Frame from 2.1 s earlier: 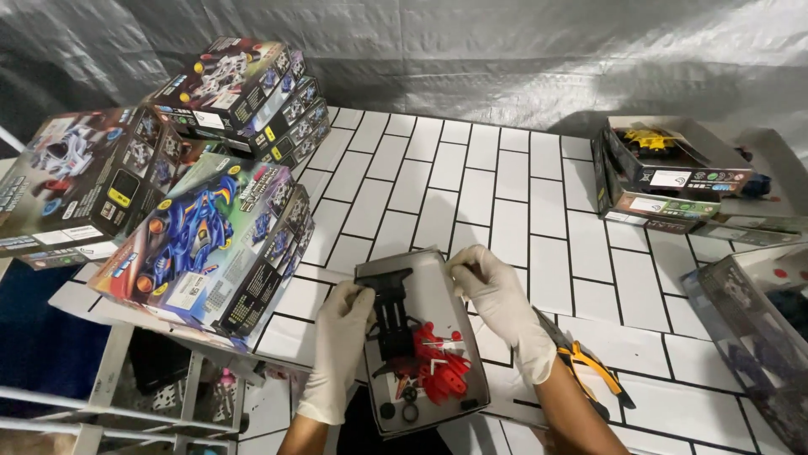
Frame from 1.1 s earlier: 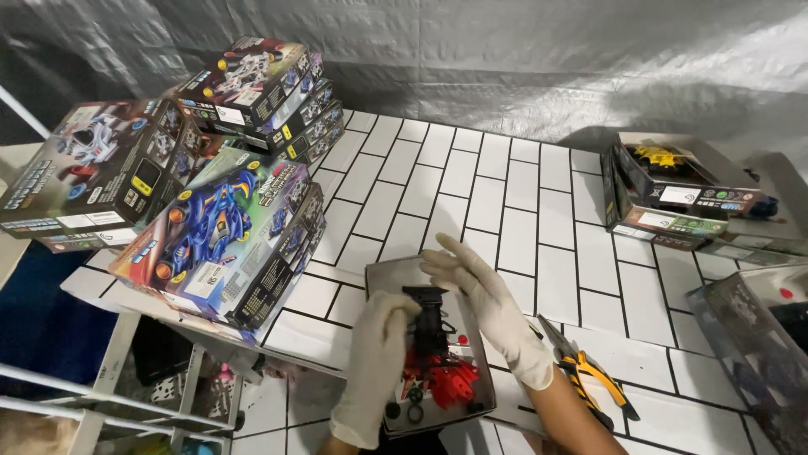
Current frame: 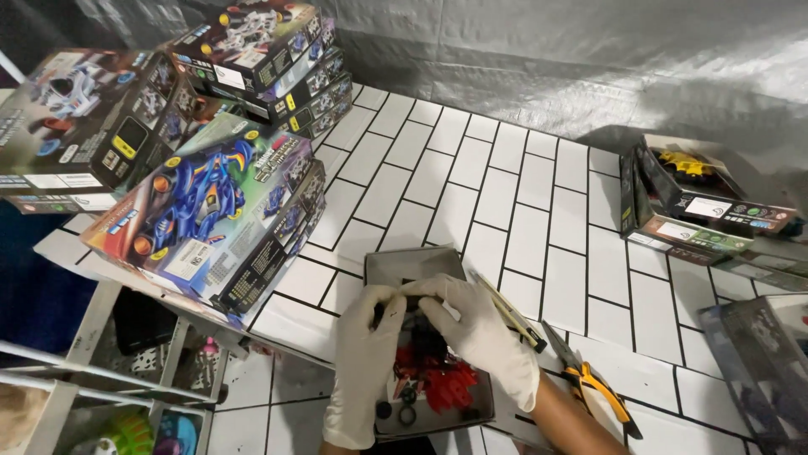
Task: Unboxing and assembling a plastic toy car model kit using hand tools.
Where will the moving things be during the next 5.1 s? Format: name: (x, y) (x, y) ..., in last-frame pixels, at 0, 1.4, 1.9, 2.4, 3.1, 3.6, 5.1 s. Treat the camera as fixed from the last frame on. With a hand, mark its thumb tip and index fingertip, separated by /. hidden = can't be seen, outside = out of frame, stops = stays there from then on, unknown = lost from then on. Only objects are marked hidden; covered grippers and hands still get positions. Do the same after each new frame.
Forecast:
small black wheel with axle: (412, 303) (401, 307) (378, 329) (397, 344) (369, 320) (370, 316) (347, 342)
left hand: (401, 299)/(407, 302) (401, 313)/(401, 313) (358, 313)/(372, 302) (385, 322)/(395, 314) (365, 328)/(364, 291) (365, 329)/(363, 318) (363, 331)/(370, 325)
right hand: (424, 300)/(404, 293) (415, 308)/(407, 299) (426, 303)/(394, 271) (411, 350)/(423, 364) (381, 349)/(367, 318) (379, 318)/(366, 307) (410, 285)/(416, 271)

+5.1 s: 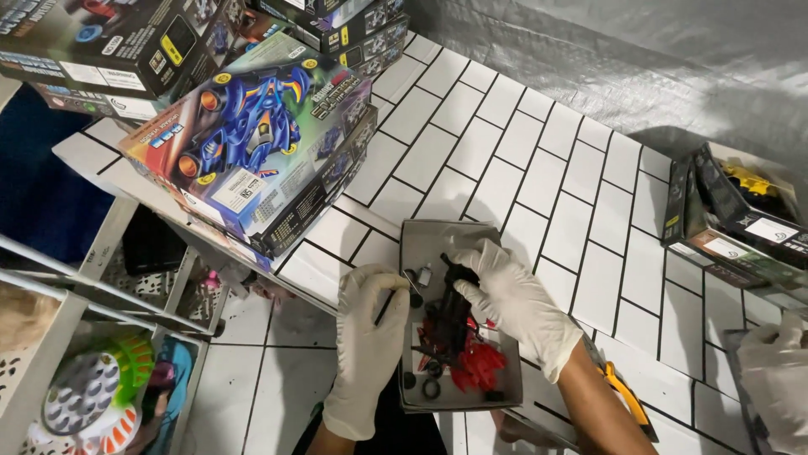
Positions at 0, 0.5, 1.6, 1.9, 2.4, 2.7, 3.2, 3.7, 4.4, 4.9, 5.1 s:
cardboard box tray with red car parts: (458, 316) (458, 316) (458, 316) (458, 316) (458, 316) (458, 316) (458, 316) (460, 314) (463, 311) (436, 306) (424, 329)
black toy car chassis: (452, 310) (450, 307) (460, 312) (459, 315) (479, 295) (463, 293) (499, 313) (448, 293) stops
small black wheel with axle: (385, 303) hidden hidden hidden hidden hidden (407, 302) (411, 292) hidden hidden hidden
left hand: (402, 295)/(411, 290) (440, 319)/(449, 275) (447, 324)/(438, 278) (449, 327)/(440, 279) (440, 319)/(434, 271) (426, 311)/(412, 263) (421, 306)/(421, 275) (419, 302)/(408, 272) (419, 301)/(410, 276) (361, 298)/(367, 251) (350, 305)/(362, 270)
right hand: (455, 256)/(461, 243) (449, 283)/(442, 263) (443, 293)/(426, 275) (436, 303)/(428, 272) (448, 285)/(447, 271) (469, 270)/(462, 252) (471, 276)/(462, 255) (474, 258)/(477, 223) (487, 212)/(491, 221) (513, 165)/(482, 177) (492, 225)/(480, 213)

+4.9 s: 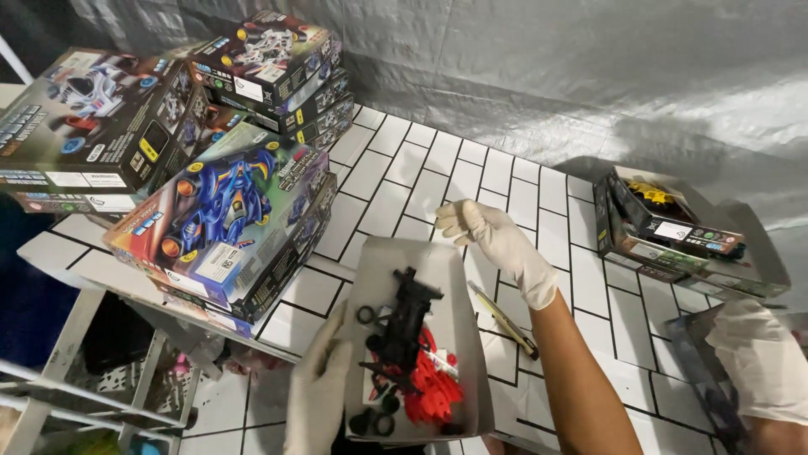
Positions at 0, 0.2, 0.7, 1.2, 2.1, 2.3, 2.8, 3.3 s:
cardboard box tray with red car parts: (414, 341) (406, 364) (421, 411) (406, 378) hidden hidden hidden hidden
box lid with blue car artwork: hidden hidden (441, 261) (433, 309) (419, 313) (419, 317) (423, 319) (422, 311)
left hand: (345, 345)/(345, 302) (336, 353)/(343, 320) (343, 396)/(348, 375) (346, 350)/(346, 332) (361, 369)/(351, 317) (359, 370)/(361, 319) (382, 390)/(362, 324) (423, 394)/(442, 354)
right hand: (458, 209)/(436, 222) (453, 261)/(441, 252) (473, 214)/(477, 214) (484, 331)/(484, 285) (443, 398)/(434, 356) (439, 399)/(432, 365) (451, 420)/(460, 351) (440, 395)/(442, 393)

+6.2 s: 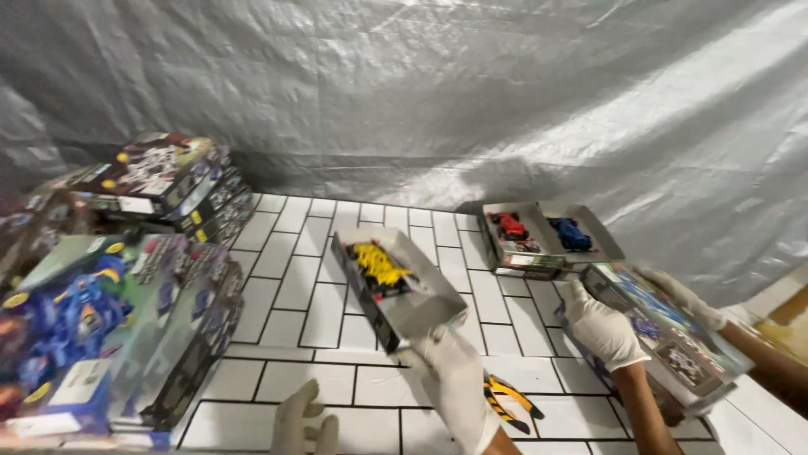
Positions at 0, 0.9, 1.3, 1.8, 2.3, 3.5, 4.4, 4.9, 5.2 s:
cardboard box tray for yellow car: (398, 287) (335, 400) (341, 403) stops
yellow toy car body: (377, 265) (317, 373) (318, 379) (316, 385) (319, 383) (323, 385) (334, 392) (301, 350) (300, 350)
black toy car chassis with wheels: (377, 273) (318, 379) (319, 386) (318, 391) (321, 390) (323, 390) (326, 394) (296, 356) (295, 356)
blue and orange sticker sheet: hidden (342, 358) (343, 369) (399, 293) (423, 288) stops
small red roller: hidden (320, 339) (320, 339) (320, 339) (320, 339) (332, 332) (335, 353) hidden hidden
small red roller: hidden (280, 361) (280, 361) (280, 361) (280, 361) (280, 361) (309, 360) (237, 354) (237, 349)
left hand: (331, 413)/(314, 385) (319, 415)/(299, 389) (319, 421)/(317, 405) (317, 427)/(318, 412) (318, 423)/(316, 415) (318, 393)/(302, 371) (333, 399)/(319, 382) (292, 367)/(269, 367) (294, 362)/(269, 358)
right hand: (396, 354)/(405, 349) (376, 382)/(360, 369) (367, 379)/(363, 363) (419, 311)/(419, 303) (374, 392)/(373, 384) (339, 392)/(332, 353) (342, 351)/(338, 348) (348, 355)/(350, 368) (343, 368)/(345, 369)

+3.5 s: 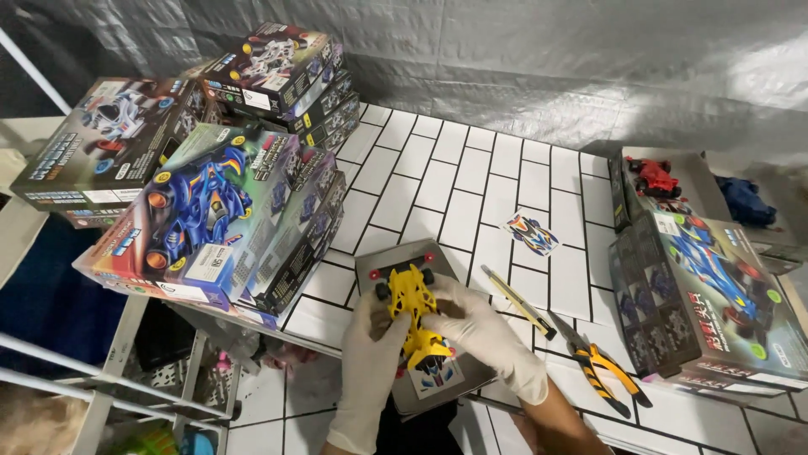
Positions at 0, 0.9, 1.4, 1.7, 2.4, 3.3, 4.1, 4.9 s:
yellow toy car body: (415, 310) (424, 319) (399, 272) (397, 270) (390, 266) (422, 302) (425, 309) (389, 270)
black toy car chassis with wheels: (414, 315) (416, 318) (394, 277) (392, 275) (386, 271) (418, 302) (417, 308) (385, 276)
small red roller: (428, 258) (426, 278) hidden hidden hidden hidden hidden hidden
small red roller: (374, 274) (399, 279) (335, 259) (336, 255) (330, 257) (422, 276) (434, 290) hidden
left hand: (407, 315)/(394, 289) (420, 323)/(408, 303) (385, 284)/(364, 278) (388, 280)/(365, 270) (380, 278)/(351, 272) (423, 323)/(408, 307) (416, 310)/(398, 299) (386, 279)/(361, 276)
right hand: (427, 318)/(424, 278) (434, 278)/(429, 274) (440, 284)/(439, 297) (432, 295)/(433, 296) (421, 300)/(424, 290) (439, 278)/(435, 295) (438, 279)/(433, 280) (428, 288)/(430, 288)

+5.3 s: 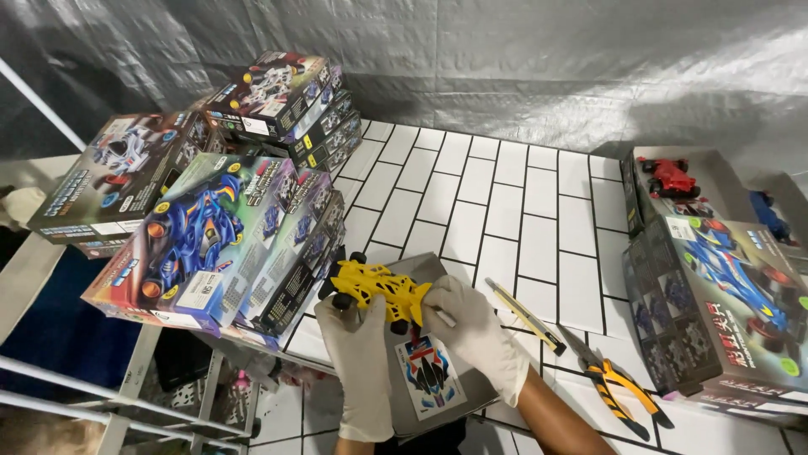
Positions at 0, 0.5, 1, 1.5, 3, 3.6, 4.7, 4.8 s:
yellow toy car body: (381, 289) (375, 296) (385, 298) (388, 301) (423, 359) (427, 371) (426, 395) (426, 395)
black toy car chassis with wheels: (376, 296) (370, 302) (379, 304) (379, 307) (364, 318) (364, 320) (405, 322) (410, 320)
left hand: (379, 300)/(352, 295) (371, 301)/(352, 298) (389, 298)/(374, 294) (386, 303)/(371, 293) (330, 310)/(341, 301) (340, 312)/(345, 309) (394, 338)/(395, 312) (397, 336)/(398, 311)
right hand: (428, 308)/(425, 312) (411, 321)/(405, 297) (417, 330)/(409, 322) (404, 344)/(411, 326) (410, 342)/(414, 315) (421, 352)/(421, 316) (404, 331)/(398, 322) (411, 331)/(403, 322)

